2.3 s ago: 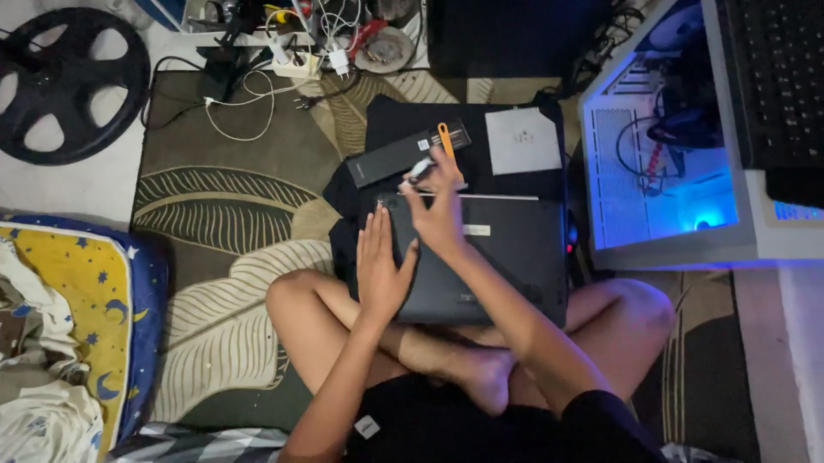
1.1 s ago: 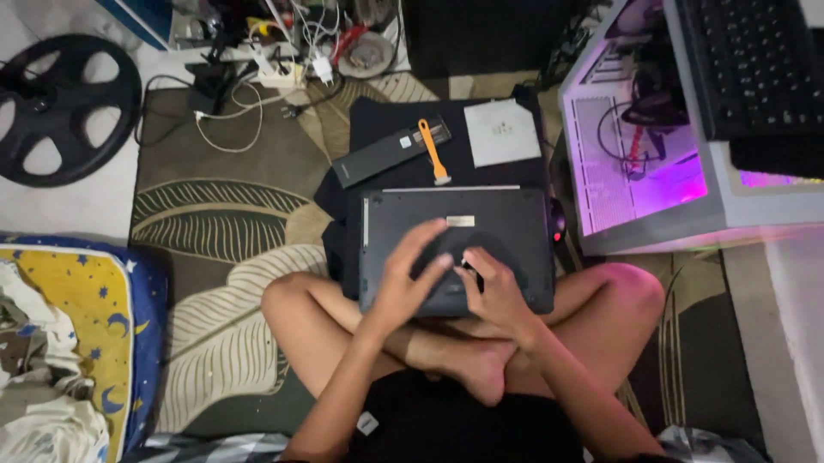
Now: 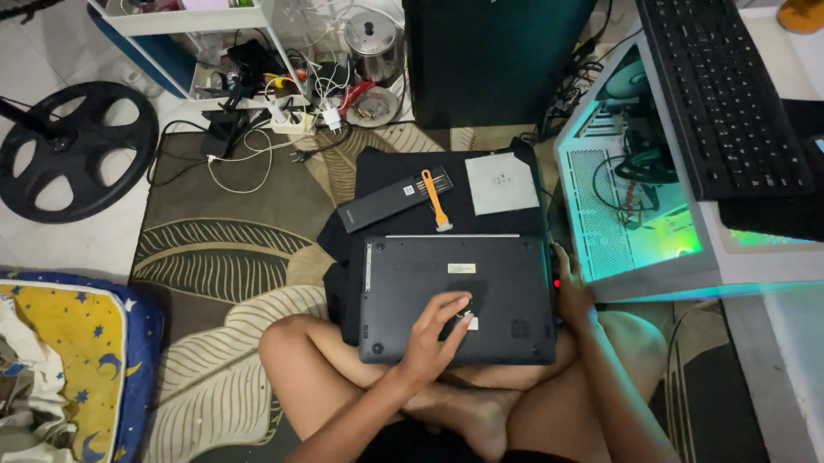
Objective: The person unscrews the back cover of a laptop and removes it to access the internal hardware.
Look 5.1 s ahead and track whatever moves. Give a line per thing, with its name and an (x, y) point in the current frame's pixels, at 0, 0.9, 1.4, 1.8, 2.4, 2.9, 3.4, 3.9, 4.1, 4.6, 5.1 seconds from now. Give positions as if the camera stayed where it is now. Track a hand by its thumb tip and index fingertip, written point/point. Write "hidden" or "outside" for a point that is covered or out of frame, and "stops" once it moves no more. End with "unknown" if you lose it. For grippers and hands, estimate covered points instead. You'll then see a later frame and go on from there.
black and silver precision screwdriver: (462, 313) (464, 311) (464, 311) (466, 310) (465, 317) (467, 314) (476, 310) (463, 313) (462, 304) (472, 299) (471, 299)
left hand: (469, 321)/(467, 297) (471, 321)/(467, 301) (473, 321)/(465, 303) (469, 318)/(470, 300) (470, 323)/(462, 311) (473, 323)/(471, 308) (477, 320)/(458, 288) (455, 335)/(454, 293) (456, 323)/(454, 287) (434, 316)/(450, 298) (421, 271)/(416, 244)
right hand: (554, 284)/(560, 247) (554, 287)/(552, 256) (557, 280)/(556, 255) (555, 278)/(556, 253) (551, 273)/(552, 252) (553, 278)/(556, 251) (480, 331)/(500, 293) (464, 321)/(470, 306) (464, 314)/(467, 299) (454, 305)/(474, 288) (461, 301)/(475, 282)

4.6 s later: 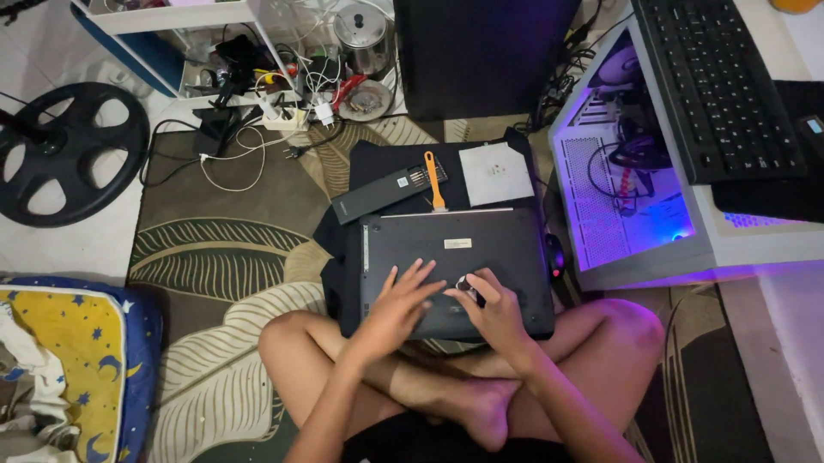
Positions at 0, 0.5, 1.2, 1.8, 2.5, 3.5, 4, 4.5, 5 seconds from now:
black and silver precision screwdriver: (466, 286) (464, 286) (462, 286) (461, 287) (580, 280) (565, 277) stops
left hand: (429, 304)/(445, 286) (415, 260)/(409, 234) (415, 258)/(409, 232) (414, 259)/(409, 232) (420, 257)/(416, 232) (420, 257)/(415, 234) (416, 258)/(411, 235) stops
right hand: (449, 293)/(467, 274) (455, 288)/(468, 268) (446, 292)/(467, 268) (453, 292)/(464, 278) (548, 275)/(616, 272) (543, 282)/(581, 255) (545, 285)/(585, 268) (543, 285)/(580, 263) (544, 289)/(579, 267)

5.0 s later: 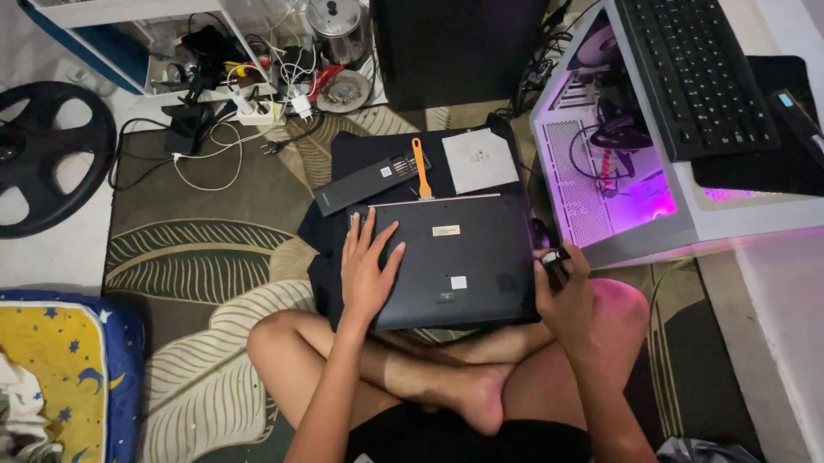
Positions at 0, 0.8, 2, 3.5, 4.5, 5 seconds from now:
black and silver precision screwdriver: (552, 257) (551, 258) (553, 256) (579, 296) (565, 300) (560, 299)
right hand: (534, 268)/(566, 242) (523, 265)/(562, 240) (531, 267)/(565, 242) (549, 299)/(592, 280) (548, 309)/(586, 283) (548, 319)/(579, 288)

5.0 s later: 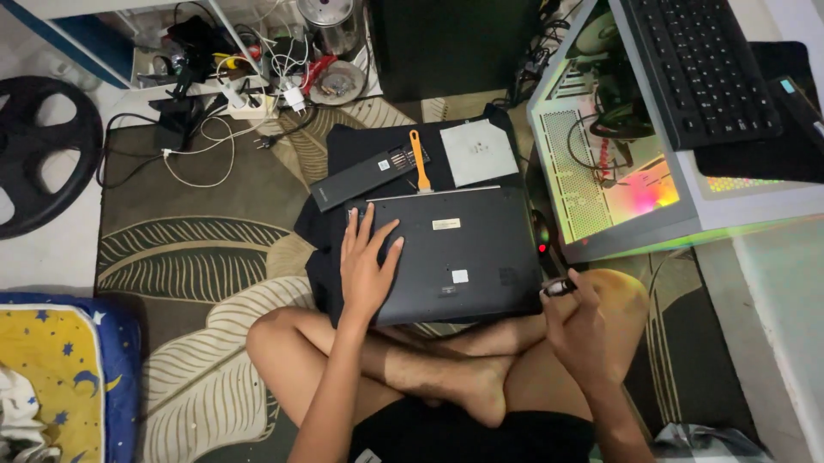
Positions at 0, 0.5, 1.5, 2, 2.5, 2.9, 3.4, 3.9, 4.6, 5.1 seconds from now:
black and silver precision screwdriver: (558, 287) (552, 289) (506, 278) (471, 259) (454, 264) (454, 261) (455, 262) (452, 263) (463, 270) (461, 268)
left hand: (400, 243)/(395, 225) (400, 244)/(396, 224) (403, 240)/(401, 224) (404, 240)/(401, 224) (399, 240)/(398, 226) (423, 332)/(419, 330) (536, 411)/(531, 404) (618, 296)/(559, 272) (595, 402)/(584, 388) (568, 404)/(564, 400)
right hand: (546, 307)/(577, 275) (545, 305)/(566, 278) (489, 290)/(485, 284) (461, 271)/(487, 239) (444, 272)/(453, 244) (446, 269)/(455, 243) (446, 271)/(454, 250) (441, 269)/(455, 247) (448, 269)/(459, 246) (450, 268)/(461, 247)

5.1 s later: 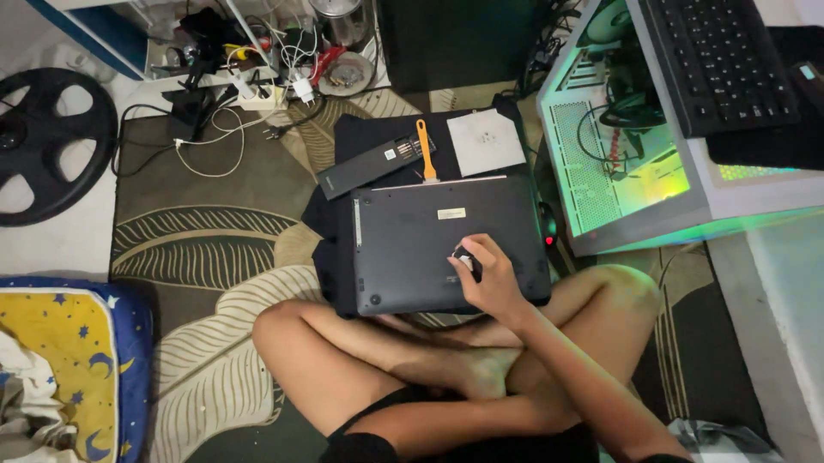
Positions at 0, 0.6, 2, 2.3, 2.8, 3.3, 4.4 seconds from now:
black and silver precision screwdriver: (463, 258) (460, 258) (458, 256) (454, 255) (459, 248) (457, 252) (439, 290)
left hand: (574, 398)/(571, 394) (519, 375)/(527, 376) (365, 383)/(366, 375) (396, 278)/(387, 253) (418, 265)/(408, 236) (406, 234)/(400, 207) (401, 230)/(397, 207)
right hand: (453, 258)/(463, 237) (450, 261)/(462, 240) (450, 260)/(455, 240) (447, 259)/(457, 237) (452, 255)/(462, 233) (453, 258)/(458, 234) (429, 306)/(428, 283)

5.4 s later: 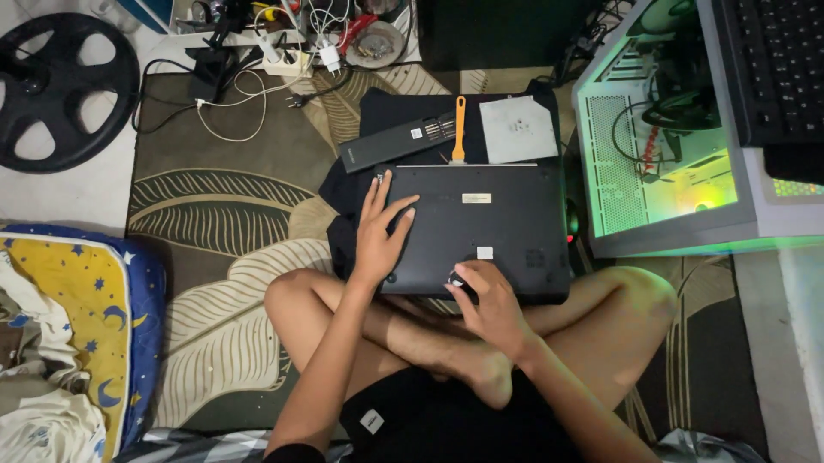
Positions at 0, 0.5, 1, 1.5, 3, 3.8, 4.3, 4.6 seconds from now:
black and silver precision screwdriver: (457, 279) (456, 276) (452, 285) (452, 285) (453, 277) (449, 275) (401, 256) (387, 260)
left hand: (411, 211)/(418, 195) (413, 213)/(418, 197) (411, 213)/(418, 198) (407, 212)/(416, 196) (406, 212)/(413, 197) (403, 206)/(411, 191) (394, 232)/(393, 189) (392, 229)/(391, 191)
right hand: (450, 285)/(454, 260) (451, 285)/(454, 256) (446, 289)/(441, 269) (442, 292)/(434, 269) (448, 284)/(446, 257) (445, 283)/(447, 255) (397, 271)/(409, 235) (385, 275)/(390, 237)

